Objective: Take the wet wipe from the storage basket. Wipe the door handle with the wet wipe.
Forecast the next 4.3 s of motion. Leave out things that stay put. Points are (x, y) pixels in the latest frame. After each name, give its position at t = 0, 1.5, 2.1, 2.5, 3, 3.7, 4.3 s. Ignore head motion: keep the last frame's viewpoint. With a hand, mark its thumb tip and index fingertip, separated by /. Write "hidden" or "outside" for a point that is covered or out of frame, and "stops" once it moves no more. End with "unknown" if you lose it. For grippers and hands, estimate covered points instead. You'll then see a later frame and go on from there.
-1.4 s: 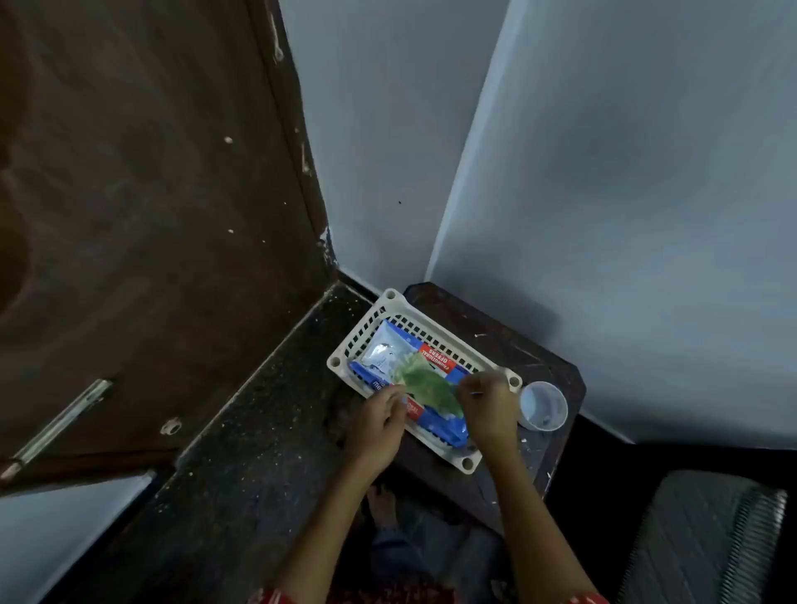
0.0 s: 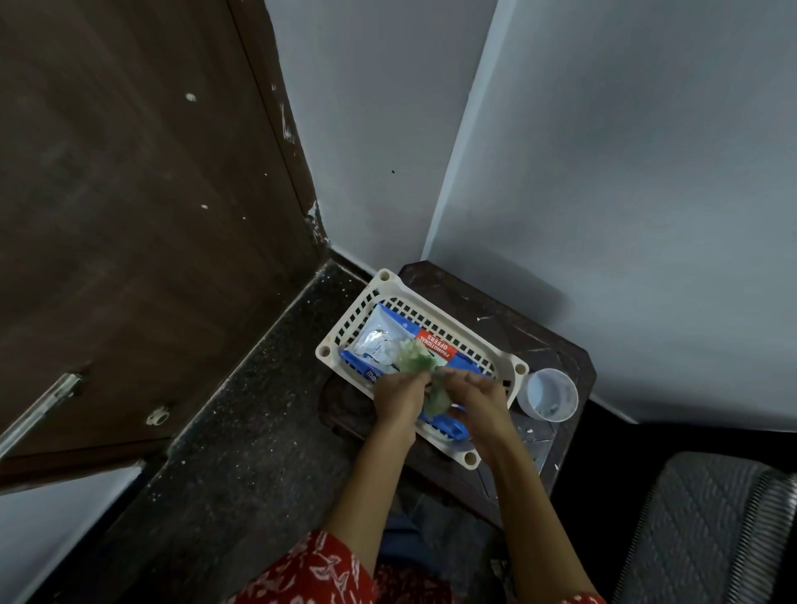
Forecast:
green wet wipe: (423, 374) outside hidden hidden hidden hidden hidden
left hand: (429, 375)/(429, 377) outside unknown
right hand: (442, 379)/(433, 379) outside unknown

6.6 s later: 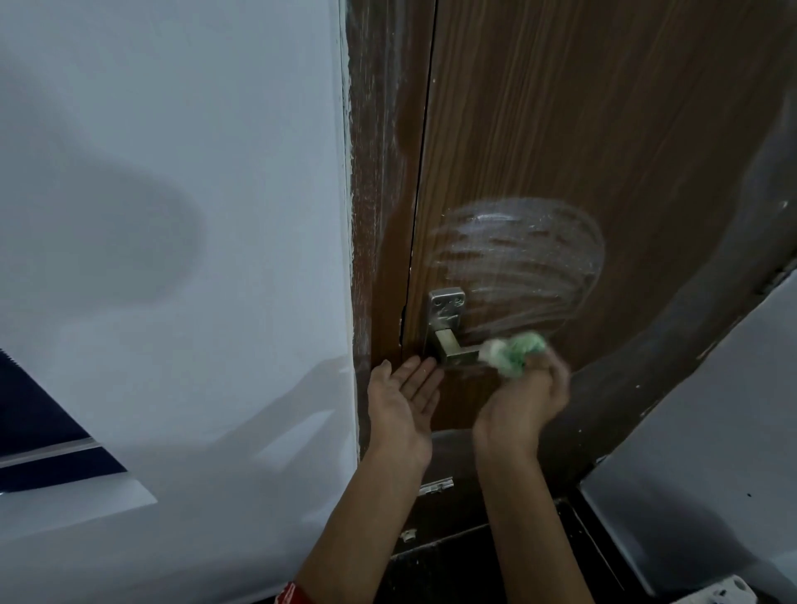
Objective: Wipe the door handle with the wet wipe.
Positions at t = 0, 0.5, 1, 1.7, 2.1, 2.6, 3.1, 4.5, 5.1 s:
green wet wipe: (512, 354) (480, 337) (452, 356) (451, 303) (428, 326) (458, 296) (444, 297) (434, 358) (455, 337)
left hand: (387, 364)/(421, 359) (390, 361)/(431, 358) (396, 358)/(437, 357) (398, 356)/(438, 358) (396, 360)/(434, 361) (397, 355)/(441, 360) (386, 358)/(424, 355) (372, 357)/(394, 347) (374, 340)/(393, 329)
right hand: (521, 350)/(524, 333) (472, 345)/(469, 338) (441, 379)/(443, 358) (441, 324)/(441, 307) (436, 337)/(426, 327) (454, 307)/(452, 290) (433, 310)/(434, 292) (429, 369)/(440, 356) (467, 340)/(472, 336)

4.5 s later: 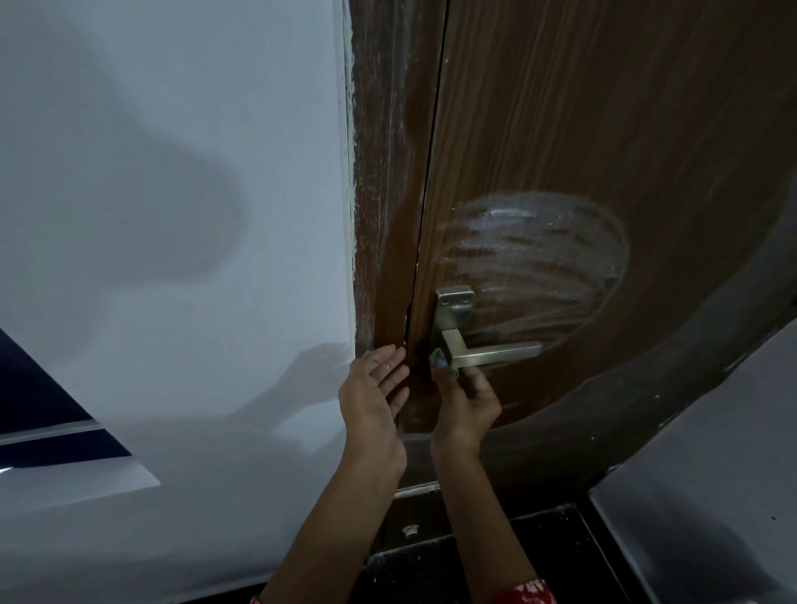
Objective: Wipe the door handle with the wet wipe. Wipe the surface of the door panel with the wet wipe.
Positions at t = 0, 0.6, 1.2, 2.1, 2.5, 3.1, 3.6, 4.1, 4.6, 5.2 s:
green wet wipe: (440, 359) (461, 339) (484, 314) (483, 339) (499, 335) (552, 243) (504, 175) (436, 211) (436, 196) (451, 205)
left hand: (374, 355)/(397, 346) (377, 338)/(397, 327) (418, 342)/(432, 332) (425, 347)/(439, 338) (428, 351)/(439, 346) (426, 315)/(447, 320) (396, 140)/(357, 62) (390, 143)/(350, 64) (405, 142)/(358, 62) (392, 146)/(358, 66)
right hand: (435, 370)/(447, 357) (474, 343)/(479, 339) (465, 328)/(466, 313) (488, 365)/(491, 352) (503, 368)/(503, 350) (560, 259)/(580, 221) (517, 197)/(516, 174) (445, 255)/(440, 225) (447, 228)/(445, 205) (465, 236)/(457, 211)

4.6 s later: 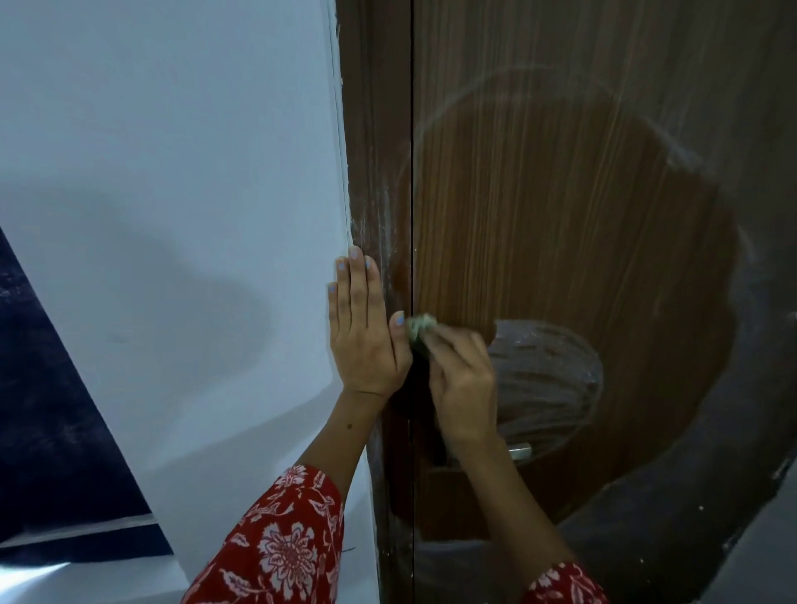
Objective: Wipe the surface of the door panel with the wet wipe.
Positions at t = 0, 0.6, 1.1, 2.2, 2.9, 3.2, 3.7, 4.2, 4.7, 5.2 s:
green wet wipe: (421, 328) (434, 333) (460, 345) (544, 320) (567, 316) (559, 315) (477, 342) (510, 324) (440, 388) (500, 359)
left hand: (390, 299)/(360, 255) (386, 297)/(359, 257) (400, 279)/(378, 234) (411, 269)/(389, 222) (415, 273)/(392, 226) (413, 273)/(392, 228) (392, 282)/(389, 231) (393, 282)/(392, 232) (391, 283)/(391, 233) (394, 289)/(393, 240)
right hand: (431, 351)/(428, 334) (447, 356)/(439, 338) (474, 363)/(469, 348) (547, 341)/(552, 320) (566, 333)/(573, 315) (562, 326)/(565, 310) (490, 362)/(481, 344) (511, 347)/(513, 324) (454, 415)/(445, 393) (506, 378)/(504, 357)

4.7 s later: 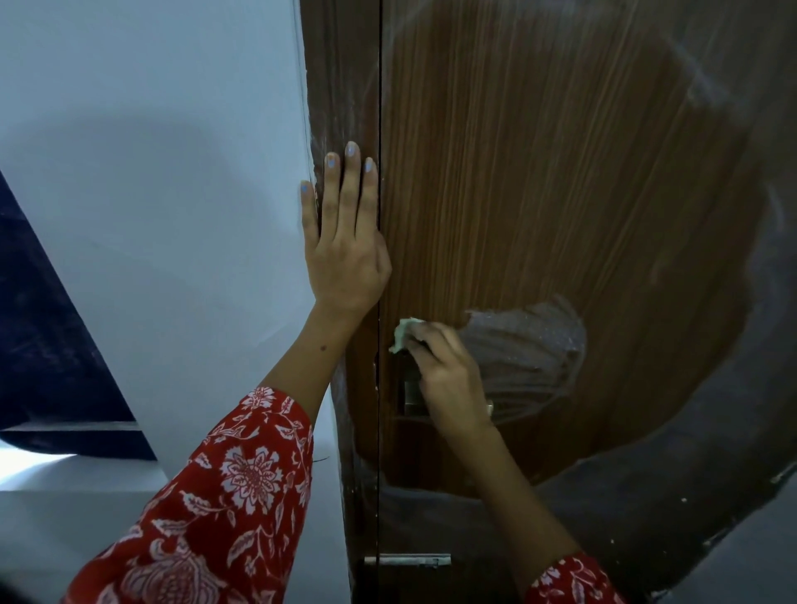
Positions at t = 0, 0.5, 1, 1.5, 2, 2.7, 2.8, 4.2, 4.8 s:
green wet wipe: (406, 334) (471, 311) (460, 304) (496, 301) (459, 301) (472, 303) (508, 314) (537, 308) (548, 314)
left hand: (360, 216)/(360, 159) (363, 224)/(362, 168) (367, 226)/(360, 172) (389, 226)/(364, 175) (388, 232)/(365, 181) stops
right hand: (417, 362)/(411, 340) (474, 331)/(476, 309) (456, 335)/(463, 302) (486, 322)/(505, 293) (463, 321)/(459, 300) (480, 319)/(477, 301) (513, 325)/(512, 309) (543, 314)/(548, 300) (540, 324)/(546, 308)

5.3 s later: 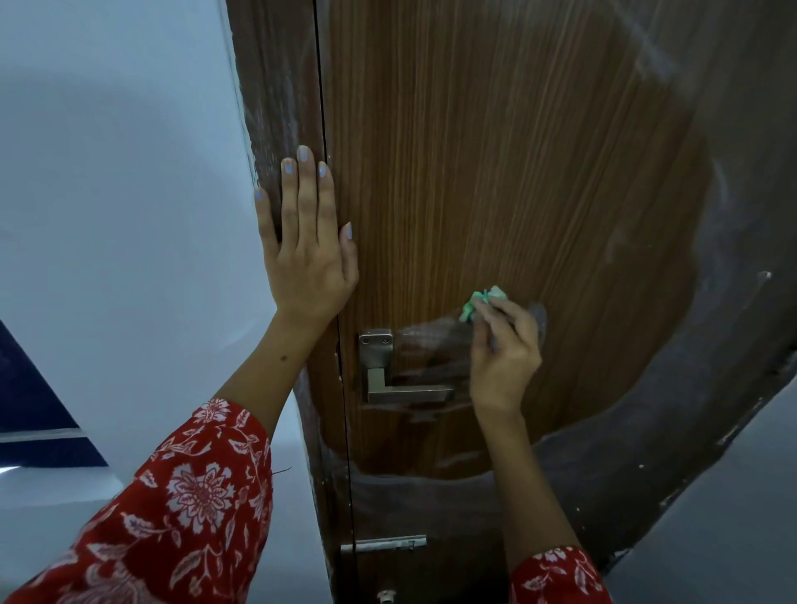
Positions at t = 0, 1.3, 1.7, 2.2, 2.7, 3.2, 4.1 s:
green wet wipe: (482, 303) (519, 312) (536, 321) (507, 306) (495, 310) (448, 297) (428, 319)
left hand: (338, 215)/(312, 163) (339, 216)/(312, 161) (340, 215)/(311, 162) (340, 218)/(313, 163) (339, 217)/(314, 164) (339, 218)/(314, 163) (324, 239)/(319, 190)
right hand: (476, 318)/(481, 299) (517, 326)/(518, 309) (535, 334)/(538, 317) (509, 316)/(511, 300) (497, 319)/(500, 302) (445, 314)/(447, 294) (428, 339)/(425, 318)

